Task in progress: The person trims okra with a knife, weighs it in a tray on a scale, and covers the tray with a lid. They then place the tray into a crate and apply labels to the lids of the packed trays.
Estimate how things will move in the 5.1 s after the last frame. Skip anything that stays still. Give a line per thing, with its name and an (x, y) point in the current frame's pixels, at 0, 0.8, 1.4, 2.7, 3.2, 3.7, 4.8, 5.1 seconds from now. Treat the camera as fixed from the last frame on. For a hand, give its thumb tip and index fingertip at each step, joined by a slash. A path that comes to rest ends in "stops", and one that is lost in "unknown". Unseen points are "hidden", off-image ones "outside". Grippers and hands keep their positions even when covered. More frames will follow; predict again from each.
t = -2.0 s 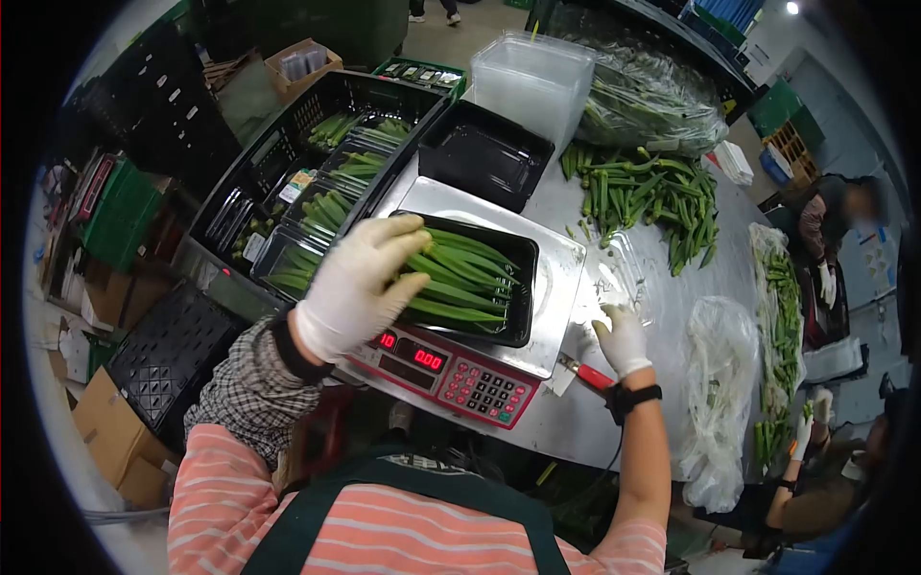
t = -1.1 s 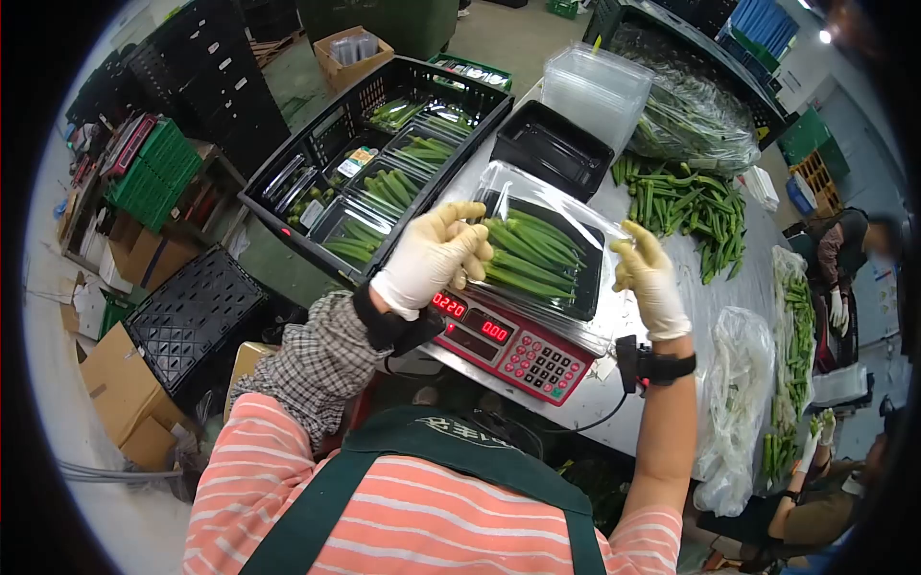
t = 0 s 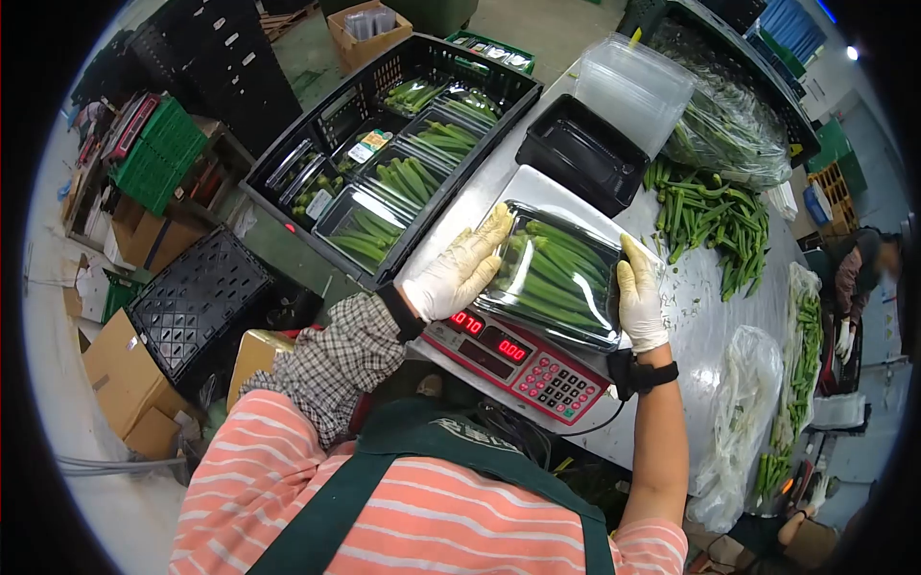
black tray filled with okra: (554, 276) (562, 274) (564, 274) (352, 133) (367, 137) stops
clear plastic lid: (554, 273) (563, 272) (564, 269) (354, 133) (368, 136) (362, 134) stops
left hand: (492, 259)/(508, 219) (512, 198)/(509, 220) (480, 300)/(482, 302) (365, 135)/(360, 141) (364, 150)/(358, 161) (357, 146)/(356, 150) (341, 323)/(349, 313) (292, 355)/(298, 347)
right hand: (621, 264)/(625, 238) (629, 266)/(638, 245) (623, 348)/(619, 339) (623, 349)/(613, 335) (631, 424)/(622, 408) (655, 444)/(647, 433) (691, 306)/(691, 286) (605, 202)/(604, 191)

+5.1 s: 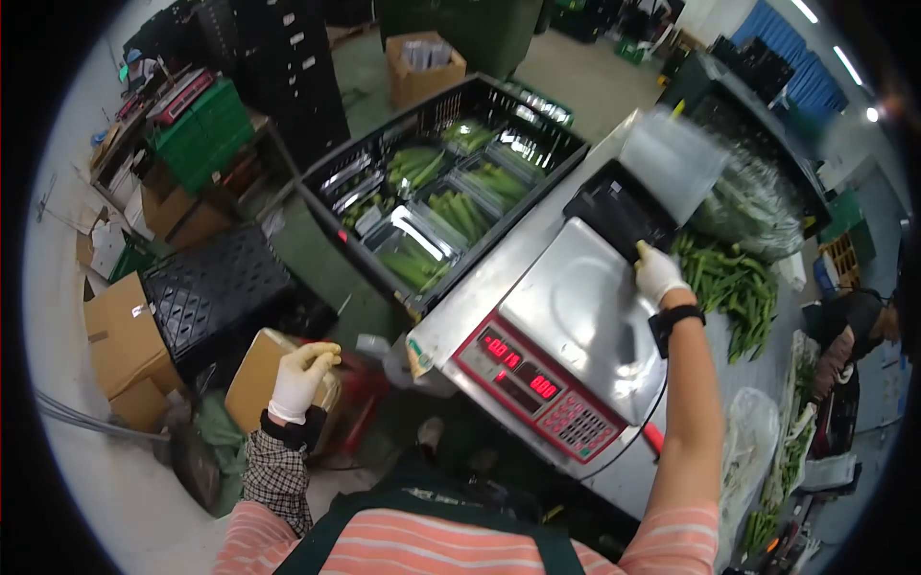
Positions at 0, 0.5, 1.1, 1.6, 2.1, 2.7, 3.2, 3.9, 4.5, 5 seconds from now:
empty black tray: (622, 210) (612, 302) (620, 315) stops
long strip of labels: (419, 358) (419, 358) (420, 357) (412, 362) (346, 396) (309, 292) (151, 256) (312, 239) (325, 250) (321, 240)
green and yellow label: hidden hidden hidden hidden (344, 388) (367, 194) (402, 244) (397, 222) stops
green and yellow label: hidden hidden hidden hidden hidden hidden hidden (322, 239) (443, 173) (447, 201)
left hand: (331, 359)/(337, 352) (375, 343)/(379, 332) (412, 349)/(408, 340) (414, 356)/(403, 355) (352, 394)/(349, 386) (291, 318)/(298, 311) (148, 261)/(150, 254) (307, 263)/(310, 246) (306, 267)/(312, 263) (301, 260)/(306, 257)
right hand: (639, 261)/(638, 251) (622, 365)/(629, 352) (585, 472)/(599, 445) (523, 478)/(527, 456) (373, 390)/(378, 383) (395, 180)/(398, 174) (404, 226)/(403, 227) (323, 215)/(331, 215) (459, 172)/(462, 177) (449, 193)/(468, 189)

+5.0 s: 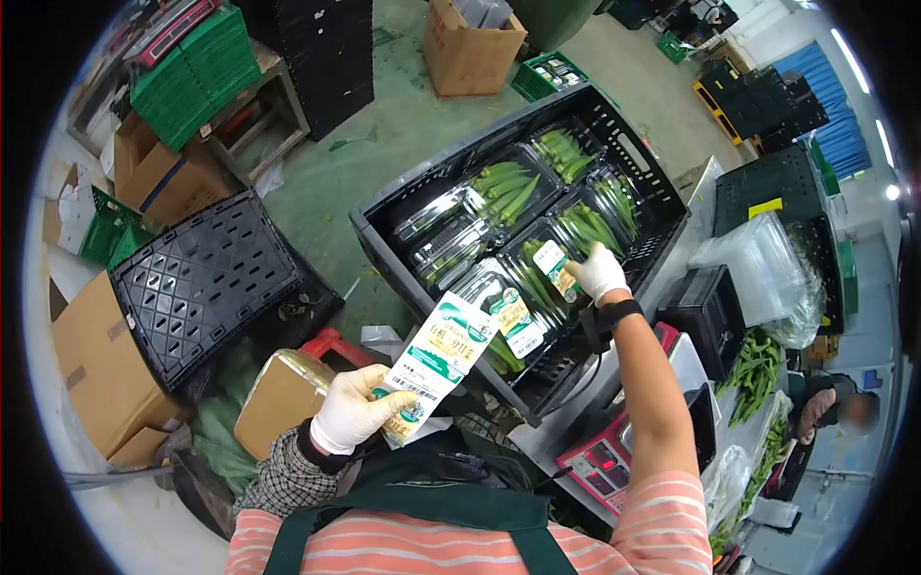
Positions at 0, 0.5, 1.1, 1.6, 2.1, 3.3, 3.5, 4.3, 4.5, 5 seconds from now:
long strip of labels: (436, 362) (449, 398) (419, 350) (453, 383) (445, 349) (437, 370) (431, 399) (425, 354) (428, 362) (439, 377)
green and yellow label: (446, 345) (457, 384) (593, 230) stops
green and yellow label: hidden hidden (429, 335) (459, 373) (625, 171) (625, 197) stops
green and yellow label: hidden hidden hidden hidden (447, 337) (427, 365) (512, 219) (519, 181) (508, 190) (514, 189)
green and yellow label: hidden hidden hidden hidden hidden hidden hidden (420, 345) (428, 358) (438, 369)
left hand: (412, 398)/(412, 384) (447, 402)/(448, 382) (401, 384)/(392, 379) (447, 386)/(449, 367) (416, 381)/(416, 364) (435, 390)/(430, 360) (420, 393)/(418, 382) (408, 391)/(407, 374) (407, 399)/(404, 383) (435, 400)/(427, 369)
right hand: (569, 268)/(584, 260) (480, 376)/(476, 358) (604, 235)/(615, 237) (482, 349)/(478, 345) (634, 193)/(631, 196) (453, 348)/(440, 336) (499, 258)/(492, 248) (534, 167)/(545, 163) (513, 182)/(531, 162) (461, 350)/(460, 338)

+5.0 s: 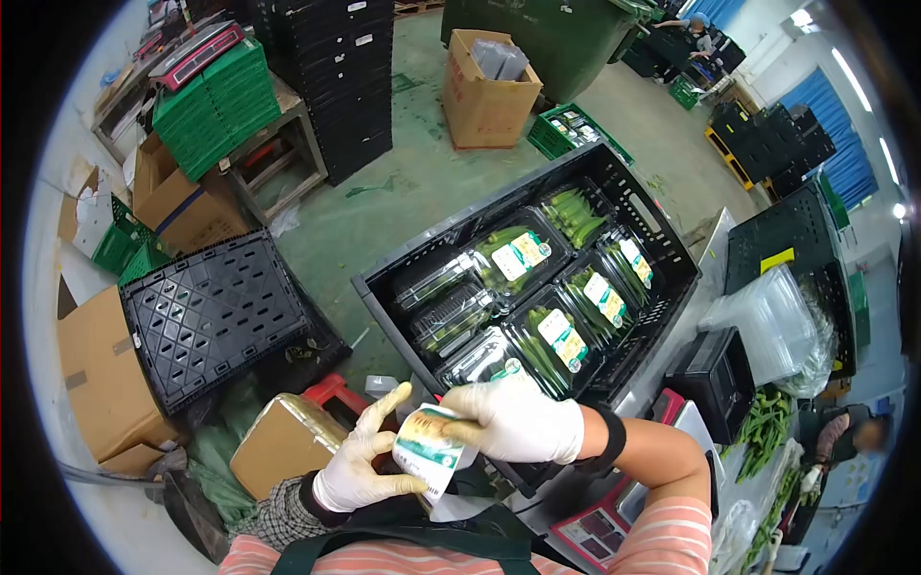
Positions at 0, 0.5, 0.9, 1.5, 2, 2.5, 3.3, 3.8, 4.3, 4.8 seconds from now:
long strip of labels: (429, 453) (439, 417) (398, 397) (433, 410) (429, 512) outside (511, 522) (495, 481) (567, 550) outside
green and yellow label: (429, 443) (578, 208) (582, 202) (578, 208) stops
left hand: (425, 473)/(418, 442) (419, 463)/(425, 447) (387, 443)/(388, 429) (414, 460)/(415, 440) (413, 534)/(417, 511) (461, 564)/(463, 558) (496, 499)/(497, 496) (494, 451)/(482, 454) (641, 559)/(660, 551) (684, 568)/(704, 555)
right hand: (450, 431)/(451, 418) (598, 197)/(602, 186) (588, 197)/(597, 182) (595, 196)/(614, 183) (447, 497)/(457, 480) (474, 567)/(477, 553) outside outside outside outside

